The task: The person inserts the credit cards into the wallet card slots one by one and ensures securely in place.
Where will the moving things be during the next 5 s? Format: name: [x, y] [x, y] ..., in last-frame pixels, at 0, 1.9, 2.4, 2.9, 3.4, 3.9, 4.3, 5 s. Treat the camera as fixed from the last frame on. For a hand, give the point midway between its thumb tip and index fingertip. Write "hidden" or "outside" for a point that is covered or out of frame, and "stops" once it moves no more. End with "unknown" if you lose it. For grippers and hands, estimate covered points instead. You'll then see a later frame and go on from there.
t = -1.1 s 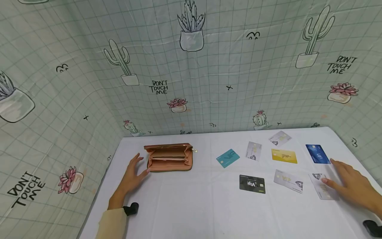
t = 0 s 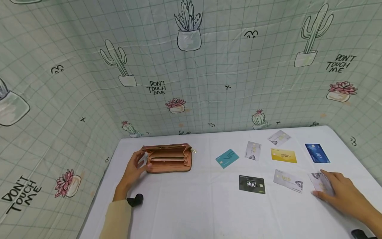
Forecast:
silver VIP card: [322, 185] hidden hidden [320, 185] [312, 178] [295, 169] [277, 162] [249, 155]

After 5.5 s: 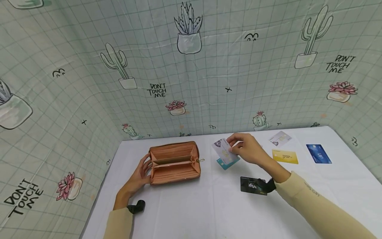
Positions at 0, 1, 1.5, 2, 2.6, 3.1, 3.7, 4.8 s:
silver VIP card: [224, 151] [200, 148] [190, 147] [177, 146] [165, 144] [163, 144] [162, 147] [159, 150]
right hand: [230, 146] [205, 142] [195, 142] [181, 141] [170, 141] [168, 142] [166, 144] [162, 149]

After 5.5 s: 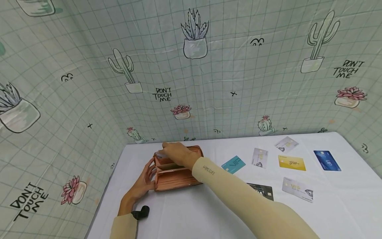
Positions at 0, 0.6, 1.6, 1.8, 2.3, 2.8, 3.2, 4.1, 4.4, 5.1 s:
right hand: [167, 154] [168, 155] [172, 157] [183, 153] [215, 146] [245, 151] [264, 161] [293, 177] [298, 182] [301, 191]

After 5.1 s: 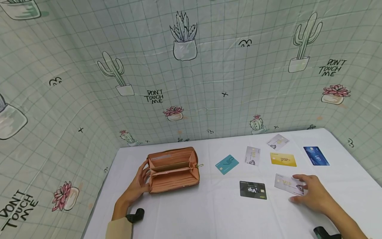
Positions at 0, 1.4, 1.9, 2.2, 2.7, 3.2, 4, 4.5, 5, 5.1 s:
silver VIP card: [289, 185] [272, 168] [249, 155] [231, 152] [206, 149] [191, 147] [182, 147] [181, 150] stops
right hand: [292, 186] [278, 167] [256, 155] [238, 150] [213, 148] [199, 146] [190, 147] [188, 148] stops

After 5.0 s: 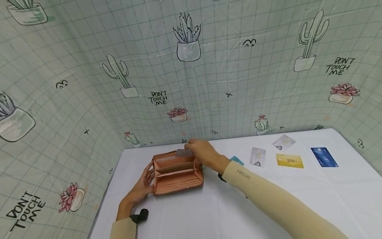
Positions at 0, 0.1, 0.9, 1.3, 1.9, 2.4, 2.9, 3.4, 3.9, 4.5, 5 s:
black VIP card: [255, 193] [255, 193] [255, 193] [255, 193] [255, 193] [255, 193] [255, 193] [255, 193] [255, 193] [263, 195] [261, 196]
right hand: [191, 151] [190, 150] [189, 152] [189, 151] [189, 153] [190, 154] [191, 156] [222, 155] [248, 170] [259, 188] [259, 191]

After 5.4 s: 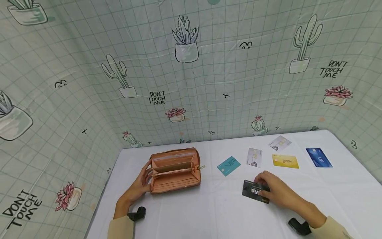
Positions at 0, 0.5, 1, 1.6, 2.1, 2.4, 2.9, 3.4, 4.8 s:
black VIP card: [256, 191] [249, 180] [225, 160] [189, 148] [169, 151] [166, 152] [164, 154] [164, 155] [164, 158]
right hand: [256, 187] [251, 175] [229, 158] [195, 148] [176, 150] [172, 151] [170, 152] [169, 153] [166, 156]

